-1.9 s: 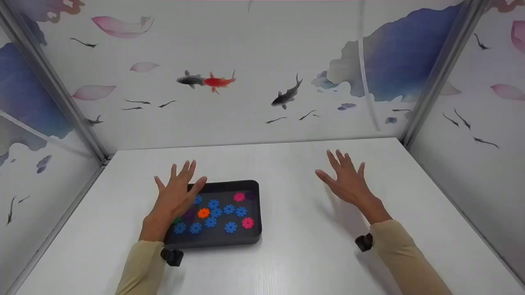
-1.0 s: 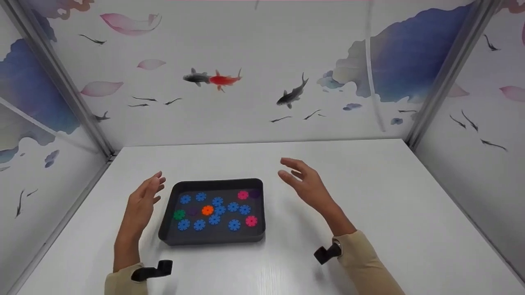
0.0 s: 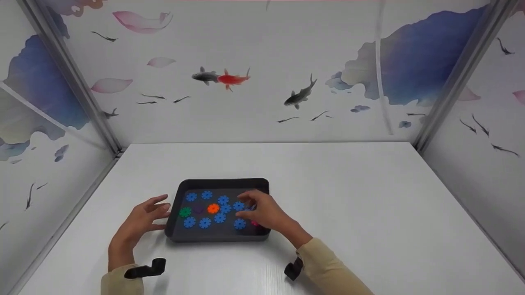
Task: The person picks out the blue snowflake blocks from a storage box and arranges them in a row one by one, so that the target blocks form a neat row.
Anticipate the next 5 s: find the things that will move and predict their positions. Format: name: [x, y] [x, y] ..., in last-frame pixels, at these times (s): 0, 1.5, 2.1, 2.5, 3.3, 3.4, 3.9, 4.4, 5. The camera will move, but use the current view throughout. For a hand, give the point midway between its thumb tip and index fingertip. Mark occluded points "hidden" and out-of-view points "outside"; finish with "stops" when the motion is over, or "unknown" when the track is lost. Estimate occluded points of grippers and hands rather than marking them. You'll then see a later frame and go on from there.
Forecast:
blue snowflake block: [240, 224] [240, 224] [238, 222] [246, 209] [278, 181] [280, 182] [285, 185] stops
left hand: [174, 201] [178, 213] stops
right hand: [242, 206] [242, 223] [243, 223] [245, 210] [281, 182] [283, 183] [288, 186] [287, 187] [252, 188]

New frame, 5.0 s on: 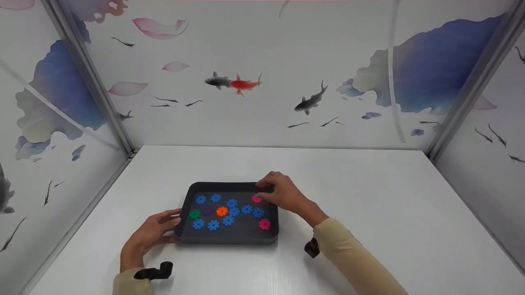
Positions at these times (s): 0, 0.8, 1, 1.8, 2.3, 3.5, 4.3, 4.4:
blue snowflake block: [259, 213] [259, 213] [259, 213] [256, 212] [258, 202] [305, 192] stops
right hand: [261, 192] [259, 212] [260, 214] [260, 213] [260, 203] [306, 193] stops

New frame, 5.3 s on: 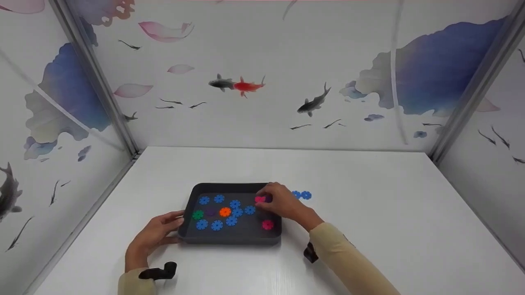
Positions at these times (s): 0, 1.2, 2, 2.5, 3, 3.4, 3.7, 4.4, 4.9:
blue snowflake block: [250, 211] [249, 211] [249, 212] [250, 212] [249, 213] [249, 213] [249, 213] [261, 195] [284, 188]
right hand: [261, 201] [255, 210] [257, 213] [255, 213] [254, 214] [254, 213] [254, 213] [266, 196] [288, 191]

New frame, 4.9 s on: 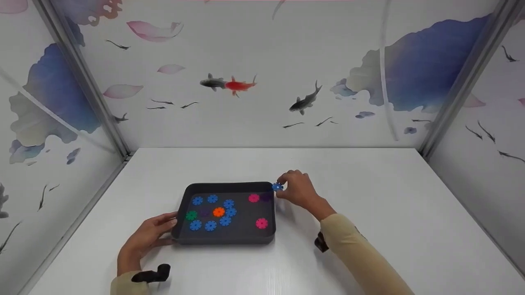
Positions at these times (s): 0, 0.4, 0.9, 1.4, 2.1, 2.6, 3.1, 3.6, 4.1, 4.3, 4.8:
blue snowflake block: [277, 187] [293, 186] [305, 187] [311, 193] hidden hidden [311, 194] stops
right hand: [281, 189] [295, 188] [308, 188] [313, 194] [308, 188] [283, 185] [260, 193] [244, 204] [233, 214] [231, 218] [229, 222]

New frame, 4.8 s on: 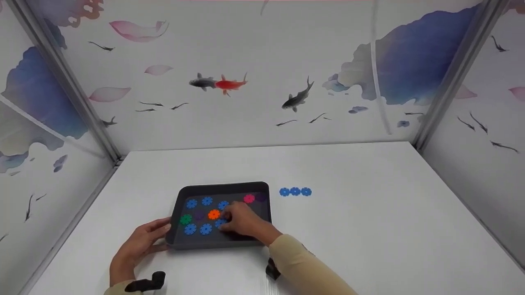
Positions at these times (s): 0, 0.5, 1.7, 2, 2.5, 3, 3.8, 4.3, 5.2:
blue snowflake block: [219, 224] [220, 225] [222, 227] [226, 224] [235, 211] [253, 194] [283, 187] [305, 186] [316, 190]
right hand: [224, 224] [225, 227] [226, 228] [230, 223] [239, 211] [259, 195] [287, 188] [309, 187] [319, 190]

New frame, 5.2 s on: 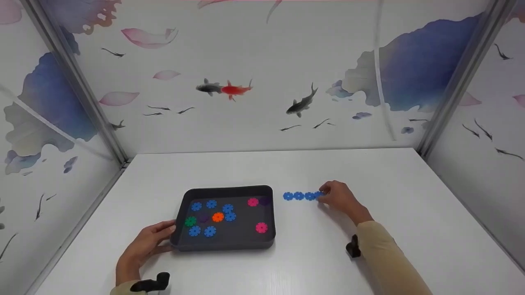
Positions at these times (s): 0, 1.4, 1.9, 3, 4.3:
right hand: [322, 195] [279, 185] [247, 200] [216, 228] [215, 231]

